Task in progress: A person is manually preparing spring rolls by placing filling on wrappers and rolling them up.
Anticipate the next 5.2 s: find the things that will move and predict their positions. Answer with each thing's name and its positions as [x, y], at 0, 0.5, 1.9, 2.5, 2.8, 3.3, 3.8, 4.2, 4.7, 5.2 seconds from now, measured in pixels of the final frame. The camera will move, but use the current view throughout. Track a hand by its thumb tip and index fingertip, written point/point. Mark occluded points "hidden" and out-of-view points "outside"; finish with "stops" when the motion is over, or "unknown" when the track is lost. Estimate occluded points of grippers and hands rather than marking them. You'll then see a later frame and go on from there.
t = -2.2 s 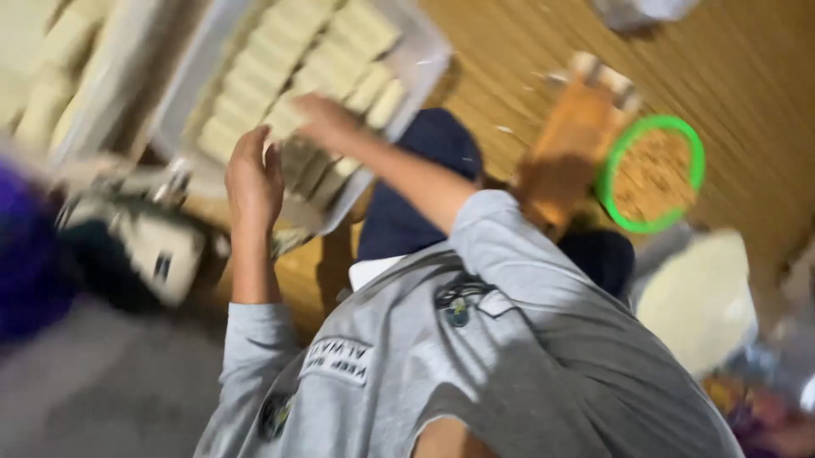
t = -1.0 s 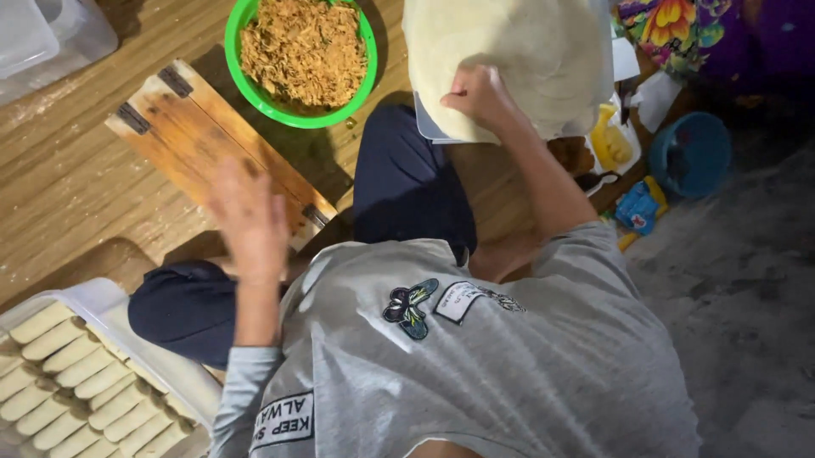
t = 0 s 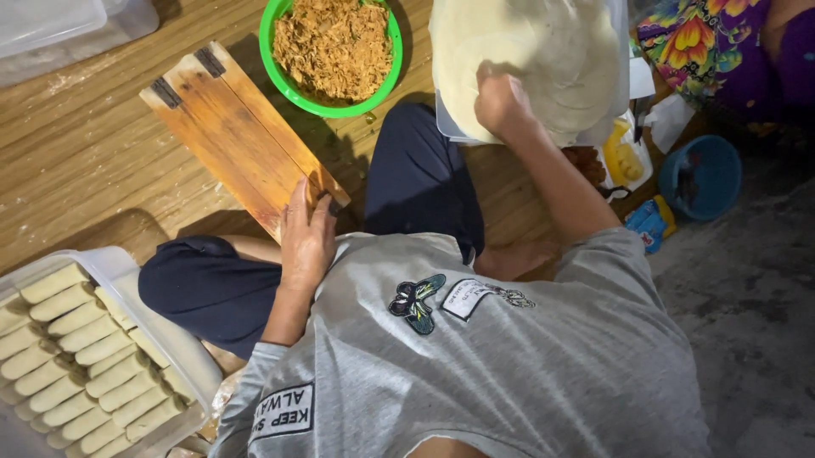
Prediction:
pale spring roll wrapper: [509, 70] [504, 72] [665, 56] [318, 7] [141, 145] [195, 213] [204, 223] [202, 199] [171, 119] [205, 140]
left hand: [332, 220]/[326, 199] [327, 225]/[320, 202] [306, 231]/[298, 207] [348, 140]/[289, 83] [196, 157]/[162, 145] [169, 172]/[187, 195] [203, 225]/[196, 204] [185, 199]/[180, 200] [175, 155]/[164, 123] [237, 181]/[223, 159]
right hand: [489, 95]/[488, 69] [500, 67]/[502, 84] [718, 5]/[725, 16] outside [179, 115]/[165, 36] [233, 145]/[231, 146] [254, 193]/[253, 183] [250, 162]/[238, 154] [231, 92]/[209, 89] [262, 169]/[243, 136]

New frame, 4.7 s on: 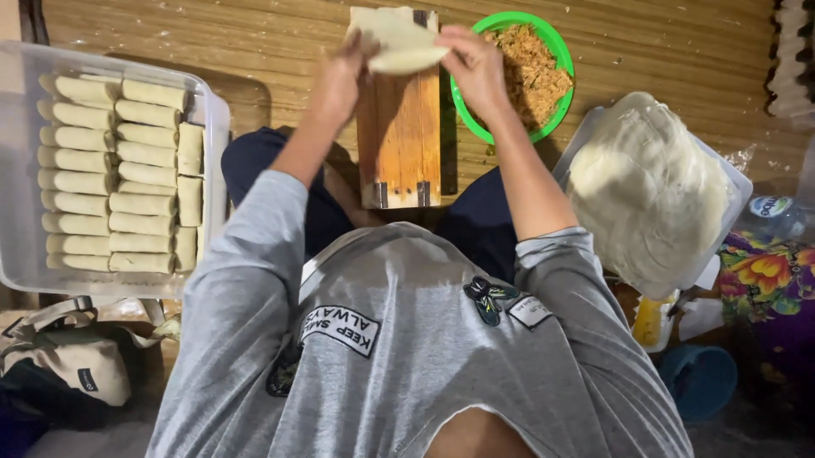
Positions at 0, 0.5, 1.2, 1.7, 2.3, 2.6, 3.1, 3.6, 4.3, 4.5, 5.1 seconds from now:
pale spring roll wrapper: [397, 41] [394, 72] [394, 107] stops
pinch of orange shredded filling: hidden hidden hidden hidden hidden [495, 94] [394, 133] [401, 135] [396, 130] stops
left hand: [361, 66]/[378, 39] [379, 118]/[385, 95] [389, 157]/[388, 136] [401, 178]/[387, 140] [400, 184]/[384, 145] [400, 185]/[384, 145] [365, 158]/[353, 132] [384, 140]/[389, 132] [372, 138]/[377, 129] [374, 139]/[375, 131] [363, 146]/[365, 138]
right hand: [443, 55]/[434, 41] [404, 123]/[416, 90] [427, 143]/[423, 140] [431, 151]/[425, 135] [495, 114]/[488, 105] [490, 102]/[491, 90] [400, 144]/[389, 130] [420, 138]/[418, 142] [476, 96]/[487, 105] [487, 98]/[487, 103] [453, 118]/[451, 114]

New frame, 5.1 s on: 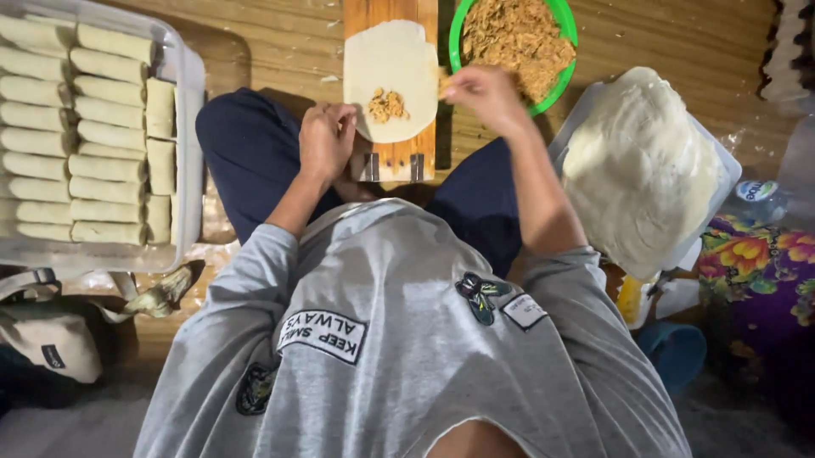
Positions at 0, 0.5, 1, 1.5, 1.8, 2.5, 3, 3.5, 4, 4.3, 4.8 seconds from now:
left hand: [349, 122]/[352, 112] [368, 120]/[367, 109] [360, 114]/[365, 97] [368, 113]/[363, 103] [361, 112]/[362, 95] [366, 134]/[380, 105] [370, 114]/[369, 111] [386, 150]/[383, 141] [398, 136]/[388, 119] [373, 126]/[372, 116] [370, 108]/[365, 102]
right hand: [450, 93]/[448, 89] [401, 111]/[400, 101] [397, 110]/[397, 108] [397, 105]/[397, 107] [391, 108]/[392, 114] [397, 138]/[390, 105] [406, 119]/[401, 111] [403, 130]/[398, 106] [405, 133]/[406, 130] [409, 121]/[406, 118] [405, 109]/[409, 102]

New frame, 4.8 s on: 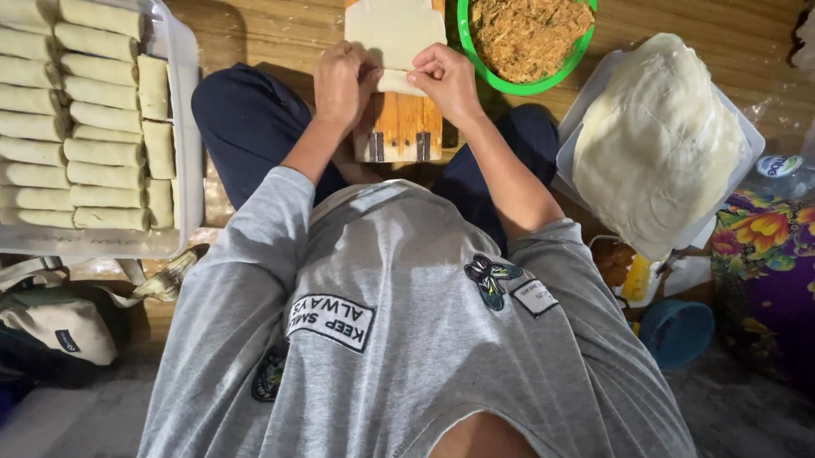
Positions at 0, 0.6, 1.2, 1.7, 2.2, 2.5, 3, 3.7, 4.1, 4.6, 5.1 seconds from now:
pale spring roll wrapper: [395, 51] [395, 50] [390, 52] [372, 51] [377, 46] [382, 47] [376, 34] [385, 45] [385, 45] [384, 45] [394, 51]
left hand: [375, 77]/[370, 70] [415, 124]/[409, 79] [413, 118]/[412, 80] [398, 107]/[396, 73] [404, 111]/[391, 72] [373, 87]/[329, 72] [355, 76]/[349, 82] [379, 92]/[380, 78] [384, 92]/[380, 76] [394, 94]/[383, 70] [384, 96]/[388, 75]
right hand: [413, 79]/[416, 70] [417, 75]/[415, 64] [426, 136]/[433, 115] [400, 138]/[426, 108] [428, 142]/[431, 107] [419, 94]/[417, 81] [371, 80]/[372, 83] [386, 36]/[388, 12] [387, 43]/[385, 24] [405, 98]/[413, 82] [415, 98]/[410, 88]

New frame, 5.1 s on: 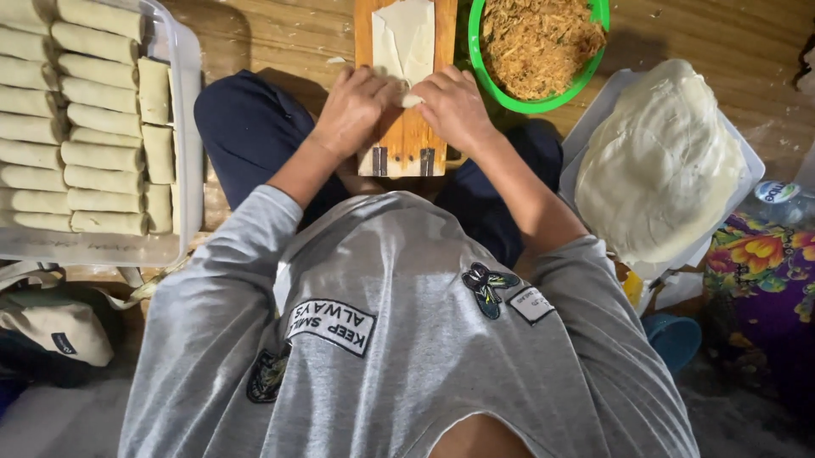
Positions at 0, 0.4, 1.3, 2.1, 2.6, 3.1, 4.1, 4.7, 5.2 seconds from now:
pale spring roll wrapper: [404, 59] [405, 54] [412, 28] outside [406, 20] [390, 33] [298, 89] [99, 121] [98, 111]
left hand: [392, 102]/[397, 82] [392, 57]/[386, 58] [391, 27]/[405, 14] [411, 17]/outside [381, 8]/[384, 8] [385, 58]/outside [292, 91]/[293, 89] [74, 104]/[74, 120] [89, 107]/[56, 111]
right hand: [422, 105]/[417, 95] [424, 69]/[418, 57] [429, 31]/[424, 29] outside [425, 7]/[422, 7] [376, 69]/[417, 9] [311, 96]/[298, 88] [318, 132]/[310, 115] [321, 146]/[311, 131]

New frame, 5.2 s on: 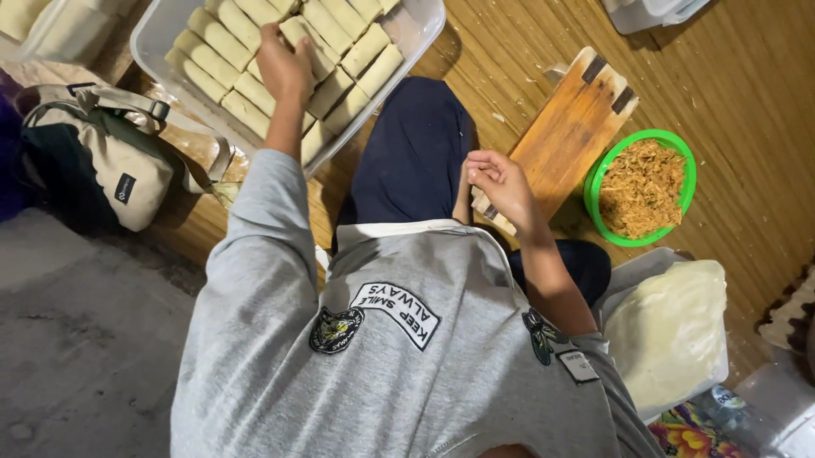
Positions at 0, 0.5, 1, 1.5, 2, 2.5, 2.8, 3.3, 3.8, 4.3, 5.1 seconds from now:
pale spring roll wrapper: [306, 47] [319, 33] hidden hidden hidden hidden hidden hidden hidden hidden hidden
pale spring roll wrapper: [666, 333] [666, 333] [666, 333] [634, 316] [634, 317] [626, 305] [614, 296] [599, 315] [594, 389] [615, 335] [502, 162]
left hand: [303, 41]/[277, 29] [327, 59]/[304, 15] [318, 34]/[289, 0] [548, 166]/[588, 138] [561, 227]/[590, 208] [560, 225]/[589, 208] [566, 226]/[596, 209] [577, 229]/[608, 218] [624, 289]/[649, 286] [673, 397]/[744, 369] [677, 181]/[620, 174]
right hand: [471, 176]/[468, 159] [468, 182]/[463, 170] [585, 231]/[587, 226] [700, 296]/[698, 316] [686, 284]/[686, 307] [699, 322]/[710, 319] [712, 338]/[706, 333] [711, 384]/[703, 389] outside [780, 441]/[796, 432] [651, 194]/[676, 158]

